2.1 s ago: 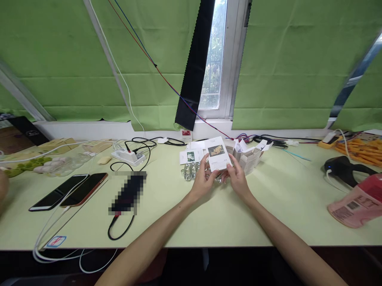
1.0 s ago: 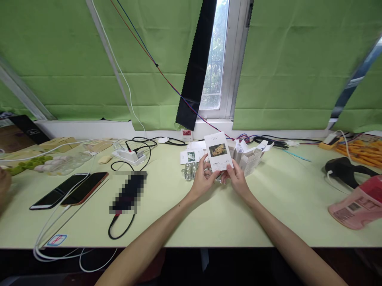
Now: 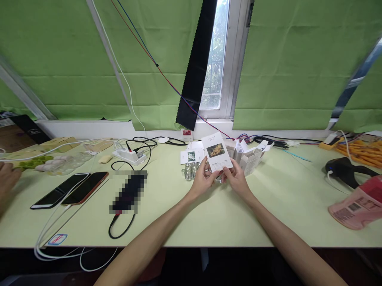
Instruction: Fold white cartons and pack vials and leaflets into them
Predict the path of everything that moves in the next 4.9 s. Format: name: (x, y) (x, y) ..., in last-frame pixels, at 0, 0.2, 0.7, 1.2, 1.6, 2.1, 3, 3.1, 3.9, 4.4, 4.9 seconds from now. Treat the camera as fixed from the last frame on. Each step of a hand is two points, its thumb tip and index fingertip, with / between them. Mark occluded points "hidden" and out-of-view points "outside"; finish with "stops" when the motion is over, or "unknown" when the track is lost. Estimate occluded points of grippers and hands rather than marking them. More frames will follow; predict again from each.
white carton with printed picture: (217, 153) (217, 153) (218, 155) (217, 160) (216, 158) (214, 161) (220, 165) (220, 165) (222, 157) stops
left hand: (220, 170)/(210, 153) (220, 170)/(210, 154) (220, 170)/(213, 159) (217, 167)/(210, 155) (214, 166)/(204, 152) (213, 168)/(200, 151) (212, 169)/(211, 160) (211, 169)/(209, 159) (215, 172)/(214, 160) (216, 172)/(213, 157) (214, 168)/(207, 153)
right hand: (223, 166)/(223, 160) (222, 167)/(223, 159) (221, 168)/(221, 159) (221, 169)/(223, 161) (222, 168)/(225, 160) (223, 170)/(226, 160) (226, 169)/(228, 160) (226, 169)/(229, 160) (227, 165)/(231, 160) (227, 166)/(230, 160) (224, 168)/(226, 157)

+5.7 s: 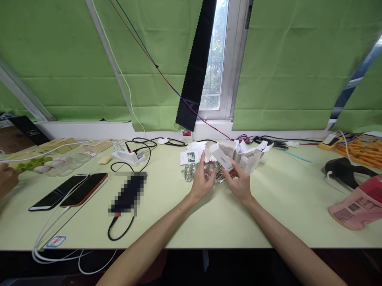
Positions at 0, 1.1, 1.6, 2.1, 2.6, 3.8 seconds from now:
white carton with printed picture: (221, 156) (222, 152) (201, 144) (199, 148) (198, 150) (197, 157)
left hand: (216, 170)/(205, 151) (228, 192)/(225, 197) (227, 193)/(222, 199) stops
right hand: (224, 169)/(226, 157) (227, 164)/(230, 153) (214, 149)/(209, 139) (211, 150)/(205, 143) (210, 152)/(206, 145) (202, 148)/(202, 144)

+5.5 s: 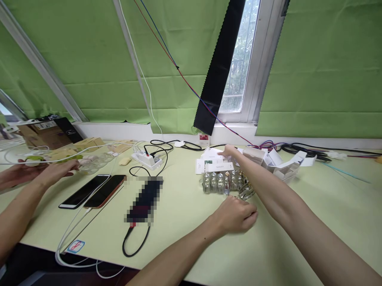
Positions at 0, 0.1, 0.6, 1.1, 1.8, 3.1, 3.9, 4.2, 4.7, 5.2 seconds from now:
plain white carton: (215, 154) (215, 154) (215, 153) (215, 152) (217, 143) (244, 158) (241, 163) (239, 162) (238, 163) (246, 167)
left hand: (254, 214)/(245, 220) (254, 213)/(245, 220) (253, 213)/(246, 220) (253, 214)/(246, 221) (255, 216)/(247, 222) (243, 187)/(241, 182) (249, 192)/(246, 187) (240, 184)/(239, 189) (243, 188)/(245, 190) (246, 194)/(251, 194)
right hand: (218, 153)/(224, 151) (217, 155)/(225, 152) (222, 151)/(225, 149) (221, 150)/(224, 146) (219, 145)/(220, 141) (257, 157)/(263, 166) (258, 164)/(262, 172) (253, 167)/(258, 168) (250, 169)/(253, 161) (249, 174)/(251, 154)

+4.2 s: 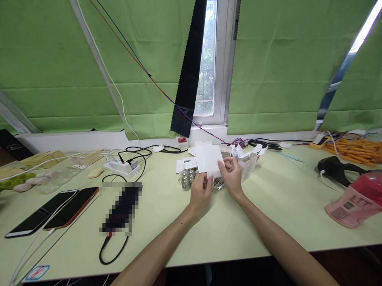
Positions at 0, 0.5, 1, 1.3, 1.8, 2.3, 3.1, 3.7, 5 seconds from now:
plain white carton: (209, 159) (208, 159) (214, 162) (216, 162) (216, 163) (217, 159) (213, 163) stops
left hand: (211, 177)/(211, 181) (212, 180)/(214, 181) (215, 184)/(220, 184) (214, 185)/(219, 187) (217, 186)/(220, 187) (218, 186)/(221, 182) unknown
right hand: (219, 161)/(224, 162) (217, 163)/(220, 157) (215, 167)/(218, 151) (207, 176)/(219, 150) (209, 173)/(219, 150) (213, 168)/(220, 149) (211, 172)/(215, 152) (210, 173)/(210, 154) (210, 171)/(208, 159)

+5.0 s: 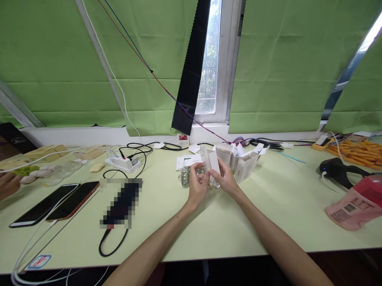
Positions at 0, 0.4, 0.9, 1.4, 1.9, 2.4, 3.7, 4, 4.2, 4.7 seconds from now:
plain white carton: (212, 163) (212, 163) (211, 165) (211, 165) (210, 165) (209, 165) (208, 167) (204, 165) (200, 161) (199, 161)
left hand: (208, 171)/(202, 165) (208, 170)/(203, 165) (209, 171)/(204, 165) (209, 171)/(204, 166) (208, 171)/(203, 166) (209, 172)/(203, 168) (210, 170)/(202, 166) (205, 166)/(199, 165) (198, 161)/(197, 164) (197, 162)/(196, 162)
right hand: (209, 169)/(207, 157) (210, 168)/(207, 157) (211, 167)/(209, 151) (211, 168)/(208, 152) (211, 167)/(207, 153) (211, 166)/(206, 154) (217, 163)/(208, 156) unknown

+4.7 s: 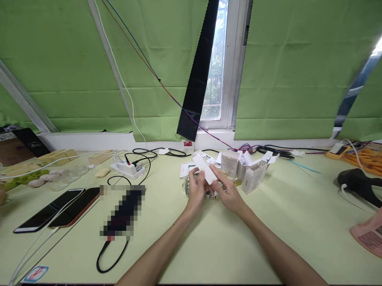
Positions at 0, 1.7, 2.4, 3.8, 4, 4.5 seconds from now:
plain white carton: (205, 168) (212, 167) (211, 166) (208, 169) stops

